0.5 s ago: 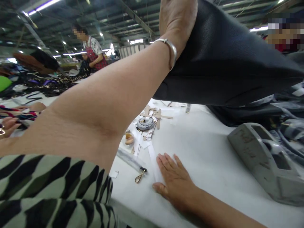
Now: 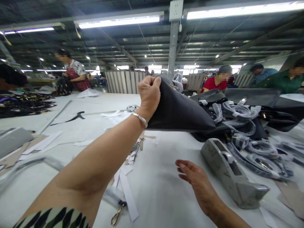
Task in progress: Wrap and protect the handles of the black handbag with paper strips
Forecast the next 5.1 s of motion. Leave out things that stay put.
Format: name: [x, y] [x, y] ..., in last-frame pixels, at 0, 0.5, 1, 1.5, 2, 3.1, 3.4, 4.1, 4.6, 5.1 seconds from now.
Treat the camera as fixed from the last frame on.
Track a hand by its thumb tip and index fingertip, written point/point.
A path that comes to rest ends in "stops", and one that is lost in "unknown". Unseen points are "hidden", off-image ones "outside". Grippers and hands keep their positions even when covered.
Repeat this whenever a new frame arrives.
black handbag with wrapped handles: [178, 109] [175, 174] [173, 170] [165, 171] [167, 174] [192, 192] [217, 209] outside [181, 127] [173, 161]
left hand: [157, 80]/[154, 89] [166, 145]/[157, 149] [162, 133]/[158, 136] [165, 133]/[161, 141] [174, 145]/[174, 145] [179, 114]/[195, 127] [221, 147]/[198, 161] unknown
right hand: [180, 168]/[175, 168] [215, 175]/[212, 181] [182, 133]/[179, 129] [194, 178]/[199, 179] unknown

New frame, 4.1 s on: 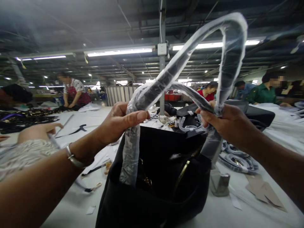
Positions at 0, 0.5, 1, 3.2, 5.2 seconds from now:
black handbag with wrapped handles: [157, 177] [161, 130] [160, 157] [143, 152] hidden
left hand: [148, 114]/[147, 118] [172, 81]/[165, 86] [148, 189]/[147, 189] [173, 131]/[179, 134] unknown
right hand: [200, 112]/[205, 124] [202, 83]/[200, 89] [185, 199]/[186, 203] [124, 131]/[124, 129] unknown

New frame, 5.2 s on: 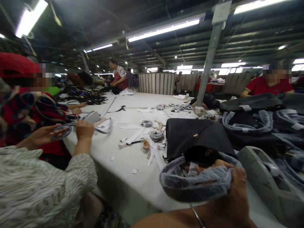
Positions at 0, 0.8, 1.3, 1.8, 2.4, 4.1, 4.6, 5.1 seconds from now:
black handbag with wrapped handles: hidden [200, 146] [200, 146] [196, 145] [191, 147] hidden hidden [205, 147]

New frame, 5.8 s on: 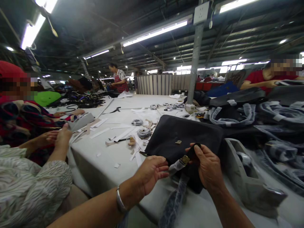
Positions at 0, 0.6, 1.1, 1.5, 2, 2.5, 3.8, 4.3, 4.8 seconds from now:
black handbag with wrapped handles: [185, 144] [183, 143] [177, 142] [177, 141] [175, 143] [178, 145] [181, 134] [183, 134] [182, 145]
left hand: [167, 159]/[164, 160] [179, 163]/[181, 166] [176, 160]/[174, 166] [177, 162]/[173, 165] [178, 161]/[172, 161] [175, 162]/[167, 161] unknown
right hand: [194, 146]/[191, 146] [187, 147]/[186, 151] [185, 148]/[189, 150] [177, 154]/[179, 158] [178, 141]/[183, 146] [178, 145]/[184, 149] [184, 156]/[186, 148] [202, 164]/[218, 152] [212, 155]/[215, 149]

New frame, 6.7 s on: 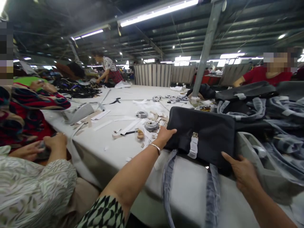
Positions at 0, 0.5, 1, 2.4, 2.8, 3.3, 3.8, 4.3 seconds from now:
black handbag with wrapped handles: hidden [201, 117] [195, 120] [202, 122] [201, 121] [200, 122] [202, 121] [203, 123]

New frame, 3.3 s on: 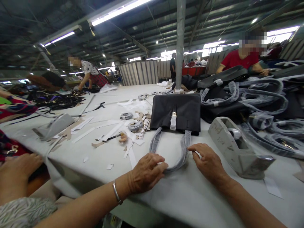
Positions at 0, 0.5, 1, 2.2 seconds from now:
left hand: [162, 173]/[168, 165] [167, 170]/[170, 167] [168, 163]/[166, 159] [170, 176]/[169, 172]
right hand: [195, 151]/[189, 150] [189, 170]/[178, 167] [192, 157]/[185, 153] [179, 172]/[179, 171]

